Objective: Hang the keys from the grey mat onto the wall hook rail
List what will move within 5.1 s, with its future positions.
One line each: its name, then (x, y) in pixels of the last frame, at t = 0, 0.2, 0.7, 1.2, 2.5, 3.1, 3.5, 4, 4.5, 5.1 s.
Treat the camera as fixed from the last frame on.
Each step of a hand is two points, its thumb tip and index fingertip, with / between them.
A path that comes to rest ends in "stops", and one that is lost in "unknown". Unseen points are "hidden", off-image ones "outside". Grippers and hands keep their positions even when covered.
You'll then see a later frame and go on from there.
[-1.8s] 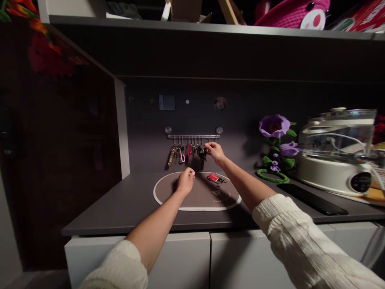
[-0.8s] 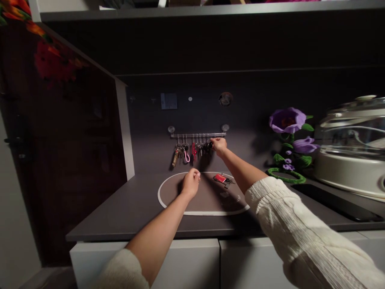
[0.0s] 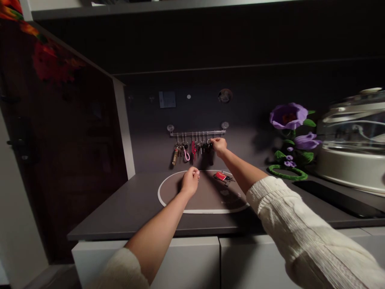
metal keys with black fob: (227, 180) (227, 180) (227, 180) (227, 180) (225, 175) (213, 176) (210, 177) stops
left hand: (198, 172)/(199, 174) (198, 172)/(199, 174) (198, 173)/(199, 175) (199, 176)/(200, 177) (202, 178)/(203, 178) (207, 177)/(209, 174) (209, 179)/(209, 178) (203, 173)/(204, 175) stops
right hand: (211, 139)/(210, 141) (210, 141)/(210, 142) (214, 147)/(213, 145) (222, 168)/(221, 166) (220, 165)/(222, 167) (214, 166)/(216, 167) (211, 168)/(213, 169) stops

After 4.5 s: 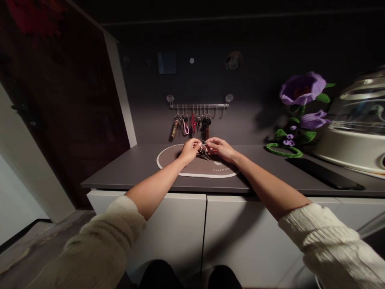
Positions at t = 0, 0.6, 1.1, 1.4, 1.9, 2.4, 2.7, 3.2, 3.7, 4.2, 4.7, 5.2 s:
metal keys with black fob: (203, 150) (205, 150) (214, 135) (218, 124) (215, 123) (217, 125) stops
left hand: (201, 144)/(201, 144) (203, 145)/(202, 145) (199, 145)/(200, 148) (200, 146)/(201, 149) (200, 146)/(201, 148) (200, 146)/(201, 148) (200, 146)/(201, 148) (200, 148)/(201, 148) (201, 152)/(202, 152) (205, 151)/(204, 151) (207, 148)/(208, 149) (206, 146)/(207, 147)
right hand: (207, 143)/(207, 143) (207, 142)/(208, 143) (215, 124)/(218, 127) (221, 114)/(221, 115) (220, 112)/(220, 113) (221, 115)/(221, 117) (219, 119)/(219, 118) (217, 138)/(218, 136) (215, 150)/(214, 149) (214, 151)/(214, 150) (213, 148)/(215, 149) (215, 140)/(218, 142)

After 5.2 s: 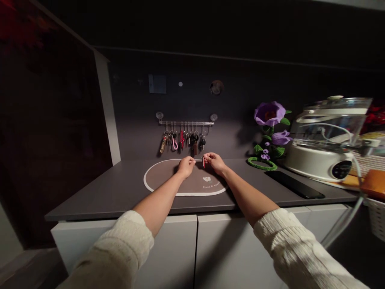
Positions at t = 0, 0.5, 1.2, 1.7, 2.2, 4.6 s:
keys with tan cylindrical fob: (164, 144) (164, 144) (164, 144) (164, 144) (164, 144) (169, 134)
key with red tag: (205, 162) (208, 144) (211, 135) (210, 138) (210, 139) hidden
left hand: (194, 161)/(195, 162) (196, 163)/(196, 164) (196, 163)/(197, 165) (196, 163)/(197, 164) (197, 163)/(190, 153) (177, 131)/(178, 136)
right hand: (203, 155)/(205, 157) (207, 136)/(209, 141) (212, 129)/(212, 130) (211, 133)/(211, 135) (210, 145)/(213, 140) (205, 132)/(203, 133)

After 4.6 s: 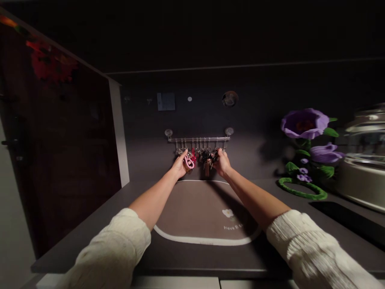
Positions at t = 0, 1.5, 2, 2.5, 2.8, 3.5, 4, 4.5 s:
keys with tan cylindrical fob: (179, 153) hidden hidden hidden (170, 181) (157, 200) hidden hidden
keys with pink loop strap: (189, 162) (200, 138) (198, 155) (179, 181) (165, 199) (164, 203) stops
keys with long red strap: (194, 157) (207, 139) (207, 156) (186, 204) stops
bunch of black-headed keys: (203, 157) hidden hidden (187, 215) stops
keys with brown leather fob: (207, 165) hidden (207, 169) (200, 211) stops
metal keys with black fob: (214, 160) hidden hidden (220, 196) (224, 196) stops
key with red tag: hidden hidden hidden (221, 180) (225, 185) (232, 192) stops
left hand: (187, 150)/(189, 155) (196, 132)/(199, 132) (194, 142)/(198, 144) unknown

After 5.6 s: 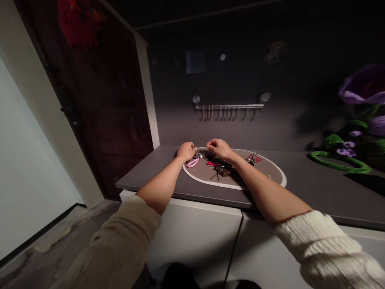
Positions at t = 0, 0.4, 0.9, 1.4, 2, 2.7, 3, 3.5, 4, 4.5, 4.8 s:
keys with tan cylindrical fob: hidden hidden (194, 153) (193, 147) (196, 143) (196, 148) (201, 150) (200, 151) (202, 139) (197, 126) (197, 126)
left hand: (197, 149)/(195, 148) (198, 151)/(196, 148) (200, 142)/(198, 141) (198, 135)/(197, 133) (197, 137)/(198, 132) (203, 139)/(202, 136) (206, 142)/(206, 140) (205, 138)/(205, 139) (199, 134)/(199, 135) (190, 135)/(191, 136) (190, 135)/(191, 136)
right hand: (208, 147)/(207, 149) (208, 149)/(207, 151) (207, 149)/(206, 151) (207, 144)/(207, 145) (205, 141)/(205, 143) (210, 137)/(210, 138) (210, 135)/(211, 137) (209, 137)/(209, 139) (207, 126)/(210, 129) (206, 115)/(205, 114) (205, 116)/(205, 114)

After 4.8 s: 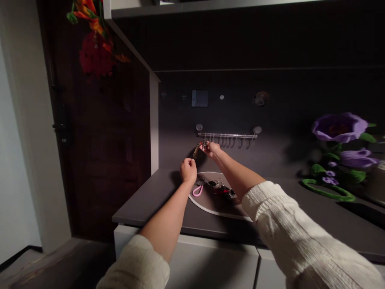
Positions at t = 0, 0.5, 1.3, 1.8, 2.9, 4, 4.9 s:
keys with pink loop strap: (198, 190) (198, 190) (198, 190) (198, 190) (199, 189) (206, 184) (210, 160)
left hand: (193, 160)/(194, 161) (192, 160)/(193, 161) (194, 169)/(195, 168) (200, 174)/(201, 175) (202, 171)/(203, 173) (206, 165)/(206, 165) (200, 167)/(202, 170)
right hand: (206, 143)/(206, 141) (205, 145)/(204, 145) (206, 154)/(208, 154) (212, 167)/(210, 167) (208, 178)/(206, 179) (209, 168)/(210, 170) (216, 150)/(216, 151)

